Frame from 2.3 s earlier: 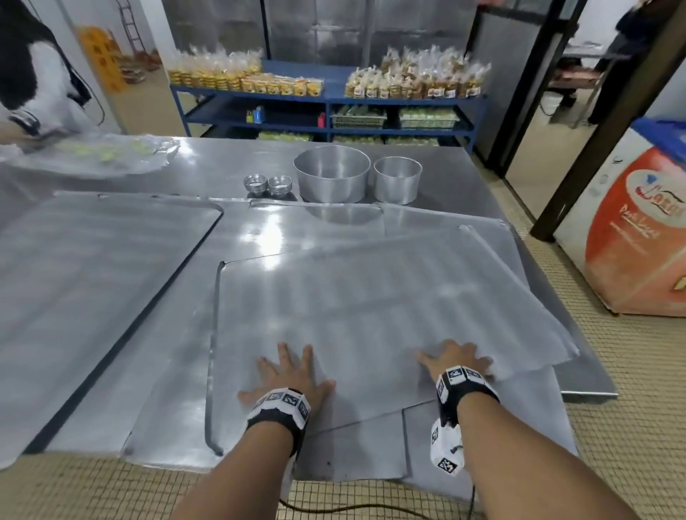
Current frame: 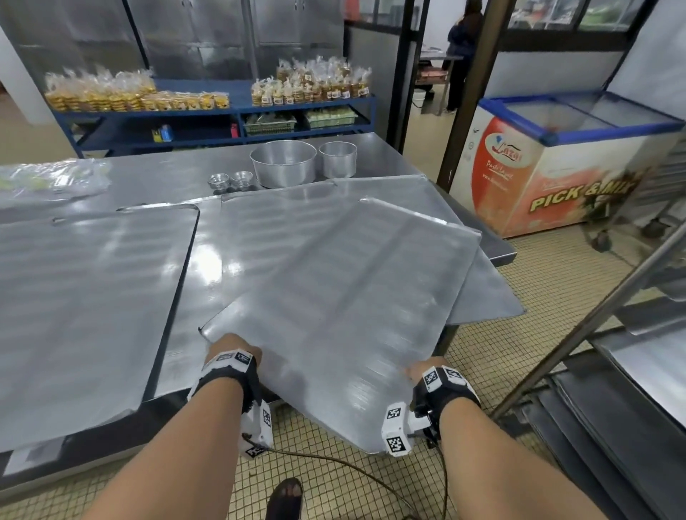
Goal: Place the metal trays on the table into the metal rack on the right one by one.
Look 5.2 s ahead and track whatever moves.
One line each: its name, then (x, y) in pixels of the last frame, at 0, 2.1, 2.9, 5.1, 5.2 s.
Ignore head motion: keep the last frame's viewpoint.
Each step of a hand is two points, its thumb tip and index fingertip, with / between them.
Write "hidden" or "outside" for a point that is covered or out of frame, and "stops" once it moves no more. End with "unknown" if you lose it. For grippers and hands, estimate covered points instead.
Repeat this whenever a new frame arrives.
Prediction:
large flat metal tray: (354, 311) (199, 323) (40, 322) (34, 318) (47, 315)
left hand: (250, 352)/(247, 363) (114, 364)/(78, 386) outside outside outside
right hand: (402, 377)/(408, 377) (302, 370)/(315, 374) (141, 357)/(157, 361) (139, 349)/(155, 353) (153, 350)/(171, 351)

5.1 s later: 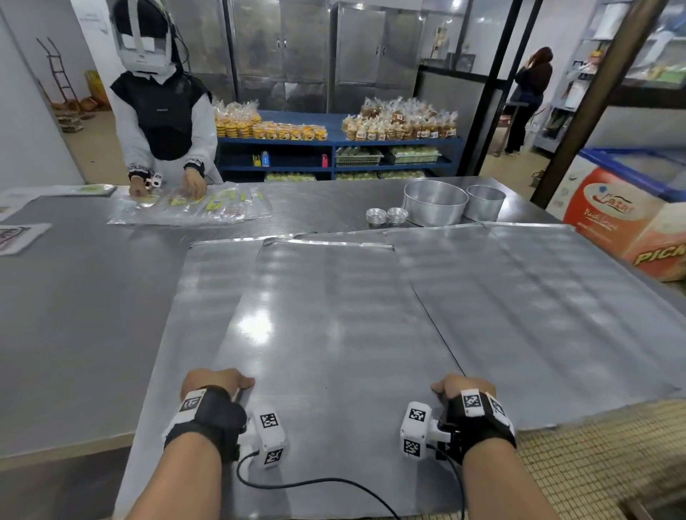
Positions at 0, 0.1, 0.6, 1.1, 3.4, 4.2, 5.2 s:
large flat metal tray: (332, 348) (345, 346) (460, 364) (641, 457) outside outside outside
left hand: (256, 386)/(228, 393) (271, 383)/(239, 390) (373, 367)/(346, 364) (534, 415)/(493, 392) outside outside outside
right hand: (433, 392)/(443, 397) (449, 395)/(456, 397) (586, 469)/(607, 489) outside outside outside outside

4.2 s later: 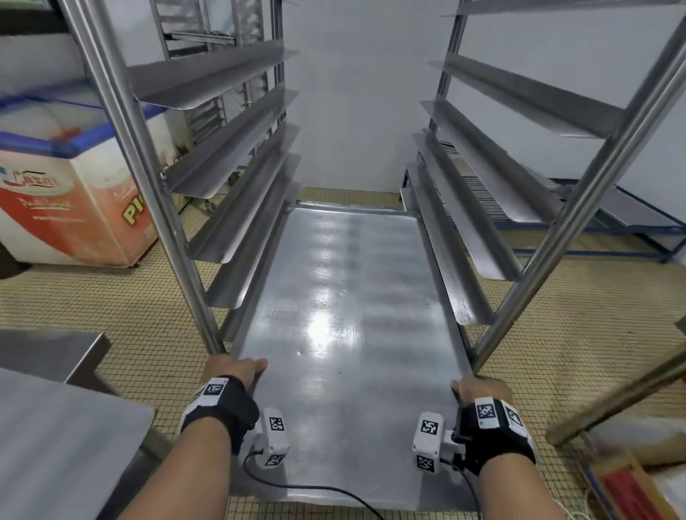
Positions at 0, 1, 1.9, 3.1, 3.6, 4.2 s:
large flat metal tray: (352, 316) (349, 309) (350, 286) (351, 254) (339, 255) (339, 255)
left hand: (262, 367)/(228, 367) (314, 439)/(281, 389) (282, 420)/(302, 360) (295, 345)/(311, 302) (264, 391)/(265, 361) outside
right hand: (461, 392)/(462, 398) (397, 413)/(427, 390) (419, 423)/(400, 369) (403, 347)/(395, 308) (356, 371)/(365, 341) outside/(71, 516)

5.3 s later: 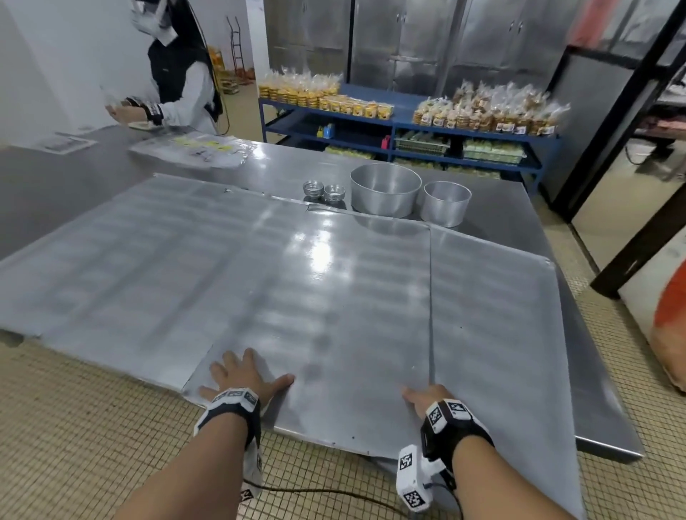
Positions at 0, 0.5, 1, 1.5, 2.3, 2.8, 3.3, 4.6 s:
large flat metal tray: (348, 316) (355, 327) (311, 339) (215, 349) (179, 293) (193, 268) (191, 270) (169, 336)
left hand: (297, 378)/(251, 351) (281, 386)/(217, 371) (231, 404)/(183, 403) (120, 414)/(88, 417) (104, 337)/(72, 348) (117, 310)/(89, 317) (118, 302)/(85, 305) (86, 380)/(62, 386)
right hand: (405, 388)/(420, 400) (426, 408)/(446, 419) (403, 427)/(414, 435) (297, 448)/(314, 453) (246, 366)/(256, 371) (245, 344)/(252, 351) (233, 344)/(254, 355) (240, 453)/(260, 461)

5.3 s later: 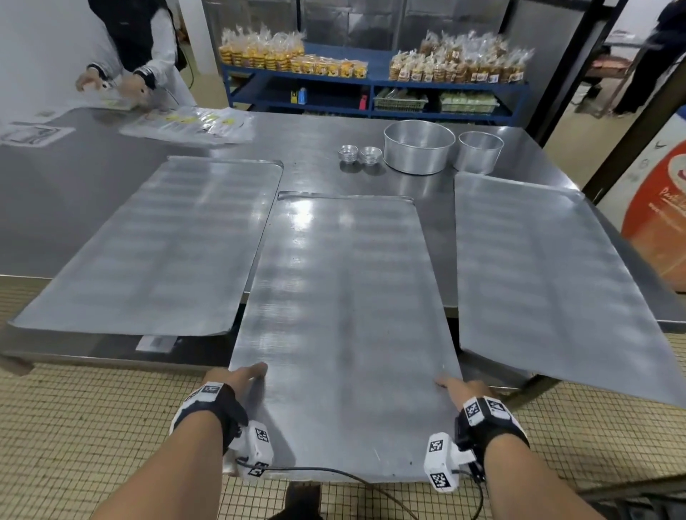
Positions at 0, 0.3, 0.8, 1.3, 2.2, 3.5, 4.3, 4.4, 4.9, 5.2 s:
large flat metal tray: (345, 316) (345, 311) (346, 312) (351, 345) (386, 316) outside outside outside outside outside
left hand: (271, 364)/(242, 389) (273, 335)/(245, 356) (276, 338)/(249, 350) (273, 359)/(244, 379) (292, 286)/(273, 287) (598, 518)/(564, 468) outside outside outside outside
right hand: (435, 385)/(450, 395) (429, 347)/(442, 362) (423, 341)/(443, 357) (441, 376)/(461, 387) (494, 402)/(513, 418) unknown

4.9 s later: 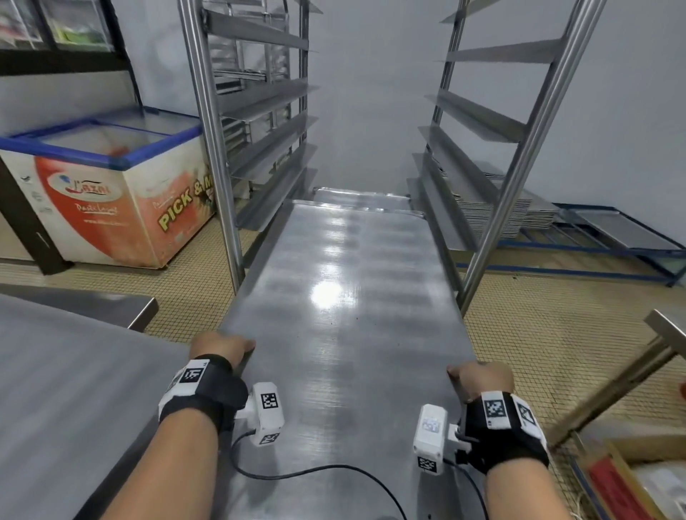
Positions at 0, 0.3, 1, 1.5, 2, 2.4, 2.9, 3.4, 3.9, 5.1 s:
large flat metal tray: (352, 322) (349, 300) (355, 264) (349, 260) (345, 262) (347, 253) (351, 229) (354, 209) (352, 207) (320, 216)
left hand: (253, 346)/(237, 351) (261, 312)/(244, 313) (276, 277)/(261, 282) (298, 261)/(271, 268) (321, 386)/(325, 318) (305, 361)/(325, 305) (311, 317)/(329, 276) (320, 287)/(334, 251) (317, 275)/(333, 247) (103, 437)/(56, 428)
right hand: (449, 370)/(461, 377) (443, 343)/(453, 347) (436, 301)/(449, 304) (421, 287)/(445, 296) (361, 381)/(379, 319) (387, 365)/(377, 310) (380, 324)/(375, 279) (382, 292)/(375, 255) (380, 285)/(374, 251) (196, 369)/(191, 355)

